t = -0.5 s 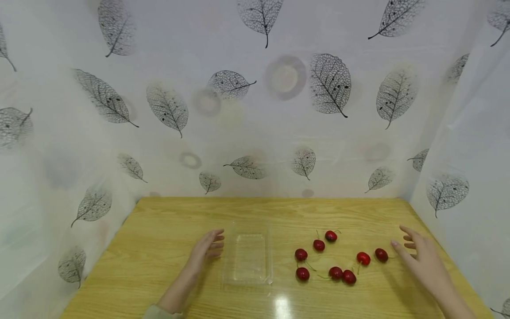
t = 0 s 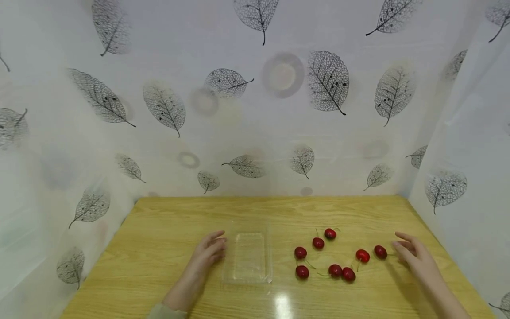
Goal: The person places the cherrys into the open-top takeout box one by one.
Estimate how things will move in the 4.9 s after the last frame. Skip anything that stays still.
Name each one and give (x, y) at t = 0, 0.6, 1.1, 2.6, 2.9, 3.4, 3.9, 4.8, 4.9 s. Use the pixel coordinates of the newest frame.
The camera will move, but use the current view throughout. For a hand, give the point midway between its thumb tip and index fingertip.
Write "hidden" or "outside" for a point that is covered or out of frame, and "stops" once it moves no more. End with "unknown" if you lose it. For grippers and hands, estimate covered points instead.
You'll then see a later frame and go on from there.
red cherry: (380, 252) (380, 252) (380, 252) (370, 237) (360, 233) (336, 229) (315, 227) (286, 236) (284, 238)
left hand: (223, 238) (227, 243) (227, 244) stops
right hand: (397, 236) (388, 242) (380, 248) (371, 237) (360, 233) (335, 229) (314, 228) (285, 235) (282, 236)

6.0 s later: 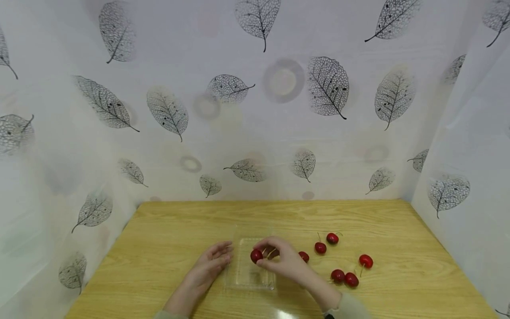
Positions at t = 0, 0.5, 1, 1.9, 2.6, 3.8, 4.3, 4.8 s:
red cherry: (257, 256) (250, 269) (248, 274) (253, 275) stops
right hand: (254, 257) (247, 270) (247, 275) (247, 272) (257, 257) (318, 238) (340, 237) (358, 239)

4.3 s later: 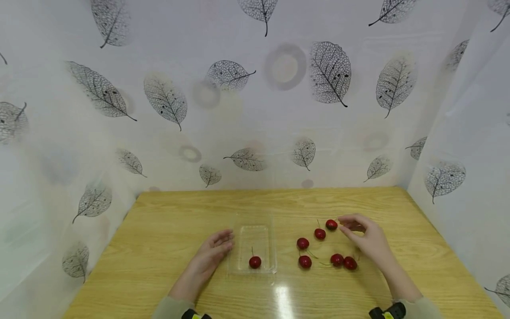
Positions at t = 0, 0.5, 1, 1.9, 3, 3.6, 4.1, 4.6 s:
red cherry: (365, 246) (365, 246) (365, 246) (362, 246) (363, 243) (354, 230) (334, 220) (315, 216)
right hand: (339, 224) (357, 226) (365, 233) (365, 240) (363, 241) (353, 228) (334, 218) (315, 214)

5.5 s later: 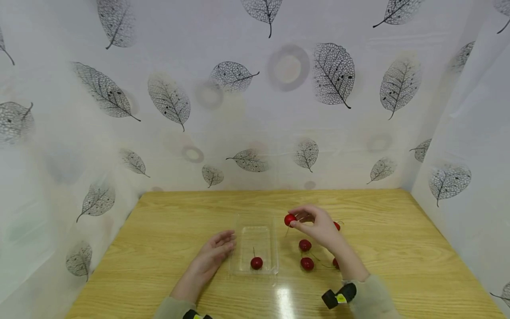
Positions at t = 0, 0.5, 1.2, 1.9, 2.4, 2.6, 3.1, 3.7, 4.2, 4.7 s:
red cherry: (290, 220) (278, 225) (263, 240) (260, 247) (260, 249) (264, 251) stops
right hand: (290, 219) (277, 224) (261, 239) (259, 248) (259, 249) (259, 249) (260, 245) (275, 235) (300, 228) (317, 229)

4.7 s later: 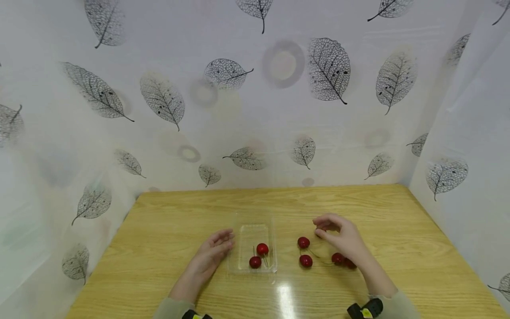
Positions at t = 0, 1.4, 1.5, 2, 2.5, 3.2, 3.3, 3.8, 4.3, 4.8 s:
red cherry: (351, 265) (351, 265) (351, 265) (351, 265) (350, 262) (352, 260) (352, 259) (352, 254) (342, 244) (328, 237)
right hand: (314, 226) (349, 247) (350, 249) (351, 257) (351, 262) (351, 260) (352, 260) (351, 254) (341, 245) (326, 236)

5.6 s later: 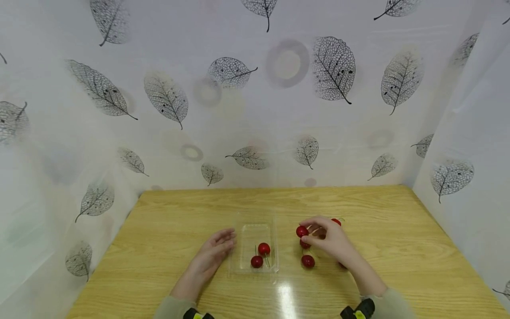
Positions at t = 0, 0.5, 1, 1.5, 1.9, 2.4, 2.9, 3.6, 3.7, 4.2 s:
red cherry: (302, 231) (286, 231) (272, 233) (260, 239) (256, 244) (254, 248) (253, 251) (248, 260) stops
right hand: (301, 232) (284, 232) (270, 234) (258, 241) (253, 246) (252, 250) (252, 252) (253, 251) (253, 250) (254, 245)

